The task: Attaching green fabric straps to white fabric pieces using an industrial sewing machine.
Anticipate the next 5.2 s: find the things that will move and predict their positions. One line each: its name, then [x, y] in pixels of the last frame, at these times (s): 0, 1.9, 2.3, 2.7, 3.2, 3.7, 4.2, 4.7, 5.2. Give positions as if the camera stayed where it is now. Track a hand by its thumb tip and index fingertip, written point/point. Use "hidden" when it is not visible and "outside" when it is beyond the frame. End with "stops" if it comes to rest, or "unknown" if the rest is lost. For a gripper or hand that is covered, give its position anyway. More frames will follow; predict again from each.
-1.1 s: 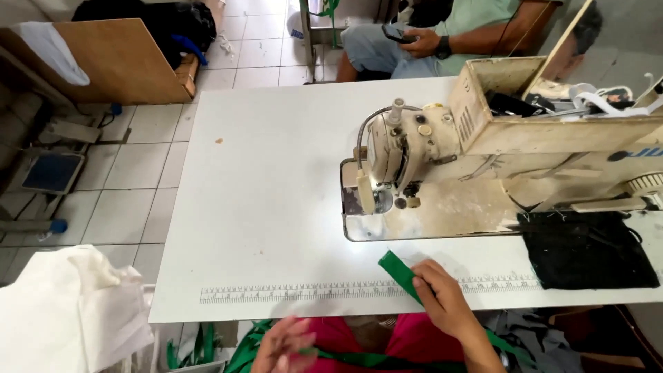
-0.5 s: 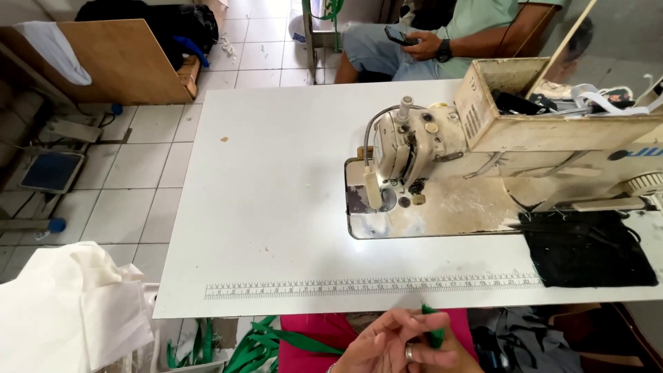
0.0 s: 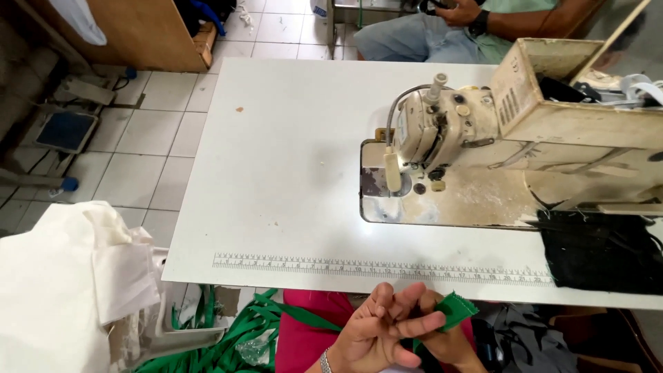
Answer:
green fabric strap: [448, 314] hidden [398, 341] [351, 282] [381, 316] [254, 328] [304, 331] [339, 310] [341, 311]
left hand: [389, 321]/[380, 314] [354, 250]/[355, 248] [355, 254]/[357, 253] [347, 287]/[348, 289] [381, 311]/[396, 300] [90, 311]/[132, 287] [297, 339]/[293, 333] [205, 348]/[205, 343] [92, 330]/[82, 306]

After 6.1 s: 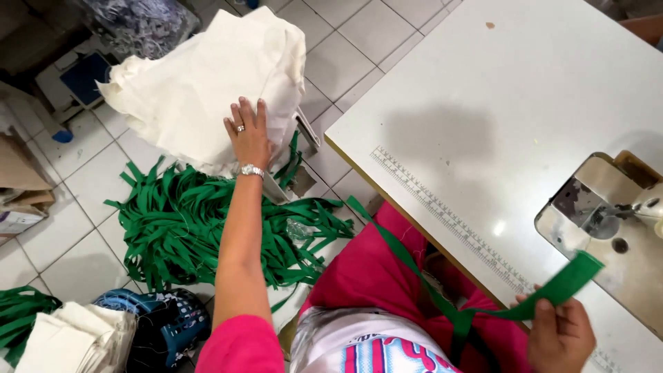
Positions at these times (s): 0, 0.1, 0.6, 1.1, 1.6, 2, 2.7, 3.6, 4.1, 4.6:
green fabric strap: [513, 314] [518, 314] [512, 304] [512, 298] [563, 343] [538, 290] [555, 342] [531, 330] [525, 314] [525, 308]
white fabric panel with pocket: [207, 91] [207, 91] [206, 88] outside [526, 157] [531, 157] [467, 142] [535, 230] [536, 241] [534, 239]
left hand: [265, 134]/[261, 100] [266, 130]/[259, 98] [239, 117]/[254, 88] [298, 84]/[290, 47] [442, 241]/[461, 226] [434, 232]/[430, 227] [448, 186]/[449, 152] [513, 254]/[515, 208] [508, 254]/[534, 241] [510, 252]/[533, 240]
right hand: [542, 298]/[540, 292] [551, 299]/[550, 293] [538, 288]/[536, 283] [538, 286]/[534, 279] [584, 330]/[571, 313] [549, 289]/[535, 280] [581, 333]/[570, 328] [552, 307]/[574, 292] [543, 274]/[542, 265] [548, 283]/[548, 266]

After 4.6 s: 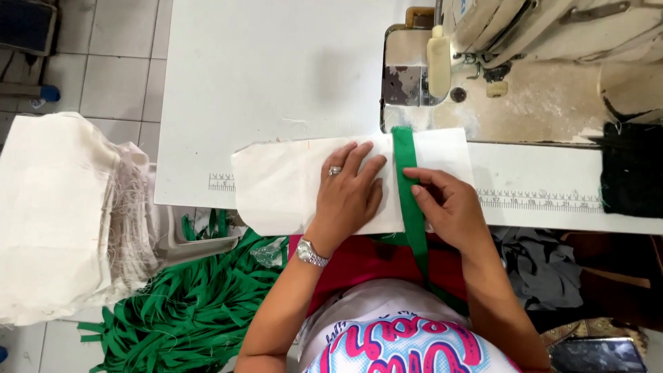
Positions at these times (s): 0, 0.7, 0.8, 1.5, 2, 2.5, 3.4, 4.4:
green fabric strap: [414, 223] [415, 221] [414, 220] [409, 210] [408, 194] [412, 199] [417, 220] [416, 225]
white fabric panel with pocket: [352, 184] [348, 181] [348, 180] [360, 181] [360, 181] [360, 181] [367, 176] [368, 166]
left hand: [377, 182]/[383, 160] [369, 167]/[373, 155] [369, 166]/[374, 154] [408, 171]/[408, 159] [344, 128]/[376, 109] [340, 123]/[350, 103] [401, 156]/[397, 148] [415, 172]/[410, 142]
right hand: [416, 188]/[408, 173] [416, 182]/[411, 165] [414, 181]/[409, 165] [420, 185]/[432, 161] [409, 211]/[412, 192] [407, 231]/[426, 190] [428, 248]/[424, 220] [450, 178]/[445, 158]

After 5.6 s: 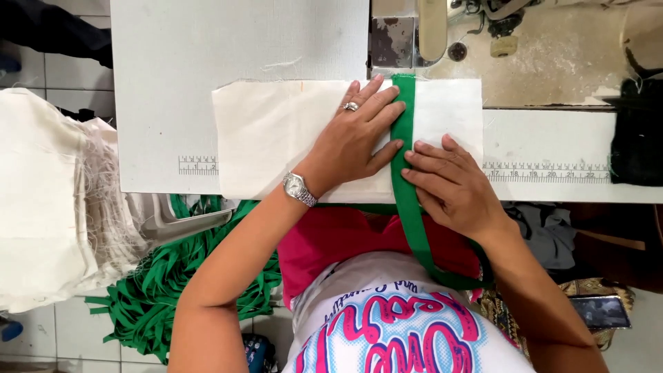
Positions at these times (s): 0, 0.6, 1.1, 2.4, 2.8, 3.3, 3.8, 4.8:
green fabric strap: [408, 207] [403, 197] [402, 193] [410, 181] [409, 181] [413, 177] [414, 174] [417, 183]
white fabric panel with pocket: [349, 141] [351, 143] [352, 141] [356, 131] [355, 132] [358, 131] stops
left hand: [402, 142]/[406, 106] [404, 144]/[407, 105] [404, 143]/[407, 103] [409, 122]/[410, 82] [408, 122]/[409, 82] [410, 115]/[409, 75] [409, 113]/[410, 73] [410, 103]/[415, 66]
right hand: [409, 184]/[403, 175] [427, 117]/[413, 95] [427, 59]/[425, 44] [426, 68]/[433, 75] [434, 55]/[440, 57] [441, 21]/[465, 15] [454, 41]/[467, 32] outside

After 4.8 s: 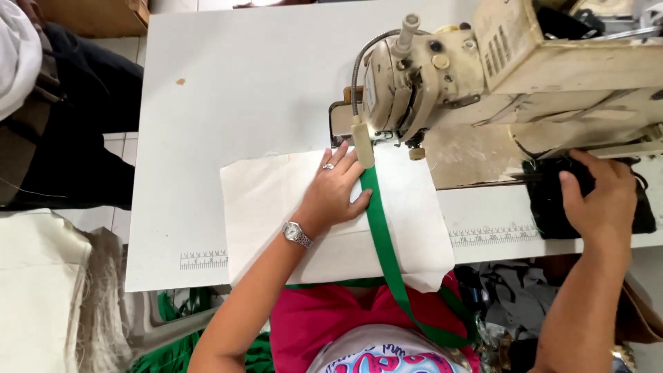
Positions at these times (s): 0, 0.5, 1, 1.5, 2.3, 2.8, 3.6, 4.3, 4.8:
green fabric strap: [385, 254] [384, 252] [390, 262] [387, 271] [390, 263] [386, 258] [382, 244] [375, 194] [373, 192]
white fabric panel with pocket: [336, 218] [337, 218] [338, 225] [340, 228] [339, 227] [336, 223] [333, 209] [331, 183] [329, 175]
left hand: [369, 192]/[368, 165] [368, 191]/[368, 163] [369, 184]/[368, 172] [328, 210]/[318, 188] [329, 216]/[319, 192] [328, 215]/[318, 191] [375, 229]/[371, 204] [366, 174]/[362, 152] [361, 157]/[360, 138]
right hand: [564, 176]/[578, 153] [544, 194]/[545, 169] [424, 284]/[407, 269] [398, 292]/[383, 278] [414, 285]/[398, 283] [405, 286]/[392, 283] [393, 274]/[381, 266] [394, 215]/[379, 210] [388, 207]/[373, 196]

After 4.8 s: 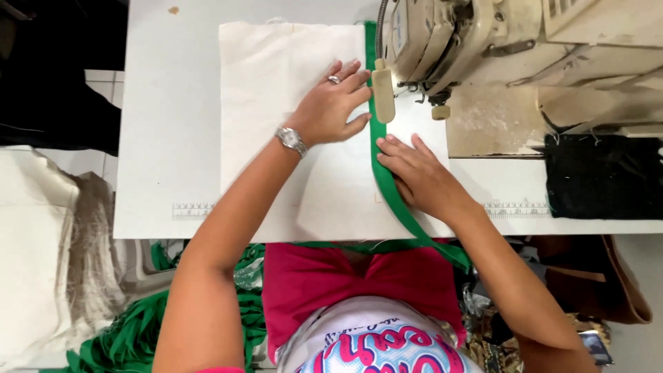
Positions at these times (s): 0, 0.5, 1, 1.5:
green fabric strap: [379, 155] [388, 178] [383, 170] [384, 178]
left hand: [370, 116]/[371, 95] [366, 210]/[367, 197] [366, 210]/[374, 192] [386, 178]/[377, 147]
right hand: [394, 173]/[379, 159] [401, 224]/[387, 218] [394, 231]/[380, 222] [394, 235]/[380, 225]

